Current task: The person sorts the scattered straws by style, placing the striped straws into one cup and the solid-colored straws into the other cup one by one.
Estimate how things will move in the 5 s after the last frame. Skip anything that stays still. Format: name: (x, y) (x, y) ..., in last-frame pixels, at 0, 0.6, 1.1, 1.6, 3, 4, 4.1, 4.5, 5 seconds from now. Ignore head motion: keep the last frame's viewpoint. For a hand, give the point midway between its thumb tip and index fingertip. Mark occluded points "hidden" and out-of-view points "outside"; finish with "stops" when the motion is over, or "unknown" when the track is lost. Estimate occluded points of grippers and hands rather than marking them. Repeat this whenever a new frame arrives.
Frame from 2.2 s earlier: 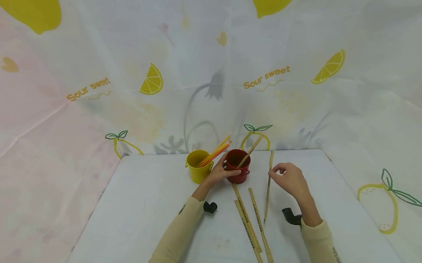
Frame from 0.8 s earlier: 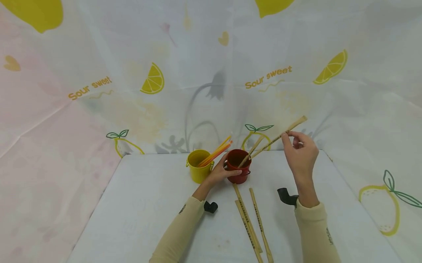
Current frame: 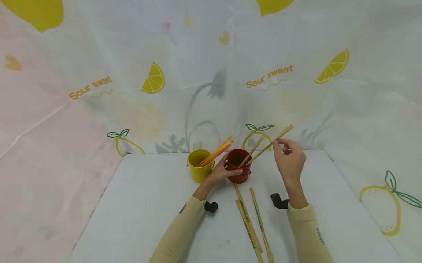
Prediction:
brown paper-wrapped straw: (269, 145) (261, 151) (256, 155) (253, 157) stops
right hand: (273, 142) (264, 150) (258, 155) (252, 159) (251, 185) (254, 202) (254, 203) (253, 203) (255, 199)

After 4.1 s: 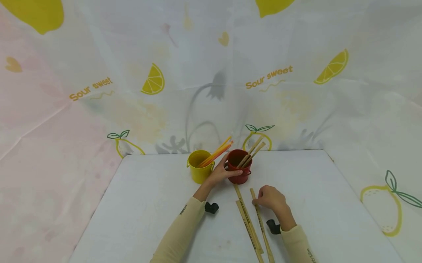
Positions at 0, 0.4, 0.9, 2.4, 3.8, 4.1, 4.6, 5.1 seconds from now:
brown paper-wrapped straw: (261, 225) (262, 225) (262, 222) (271, 168) (275, 148) (268, 151) (261, 157) (256, 159)
right hand: (254, 203) (253, 204) (255, 200) (275, 155) (282, 143) (274, 146) (266, 154) (258, 157)

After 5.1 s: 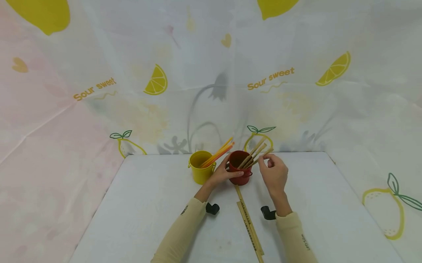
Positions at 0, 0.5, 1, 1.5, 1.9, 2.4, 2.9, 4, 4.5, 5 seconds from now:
brown paper-wrapped straw: (249, 219) (249, 219) (249, 219) (249, 219) (249, 219) (249, 219) (249, 219) (257, 206) (261, 199) (261, 177)
right hand: (259, 158) (254, 161) (253, 165) (250, 178) (245, 188) (240, 197) (239, 202) (246, 198) (249, 188) (256, 166)

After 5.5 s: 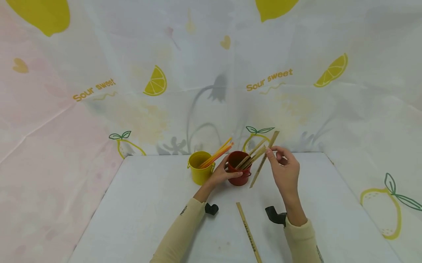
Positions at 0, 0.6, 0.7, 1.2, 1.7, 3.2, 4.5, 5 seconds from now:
brown paper-wrapped straw: (264, 159) (269, 146) (267, 147) (261, 153) (255, 158) stops
right hand: (266, 151) (273, 142) (272, 142) (263, 148) (256, 157) (246, 170) (238, 208) (241, 215)

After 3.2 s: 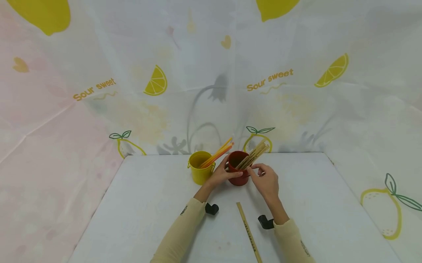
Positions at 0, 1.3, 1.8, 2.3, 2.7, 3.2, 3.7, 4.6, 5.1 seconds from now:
brown paper-wrapped straw: (249, 234) (249, 234) (249, 234) (255, 234) (258, 232) (260, 215) (261, 193) (265, 156) (269, 146)
right hand: (247, 170) (239, 208) (241, 214) (241, 216) (243, 208) (248, 191) (256, 171) (270, 143) (277, 138)

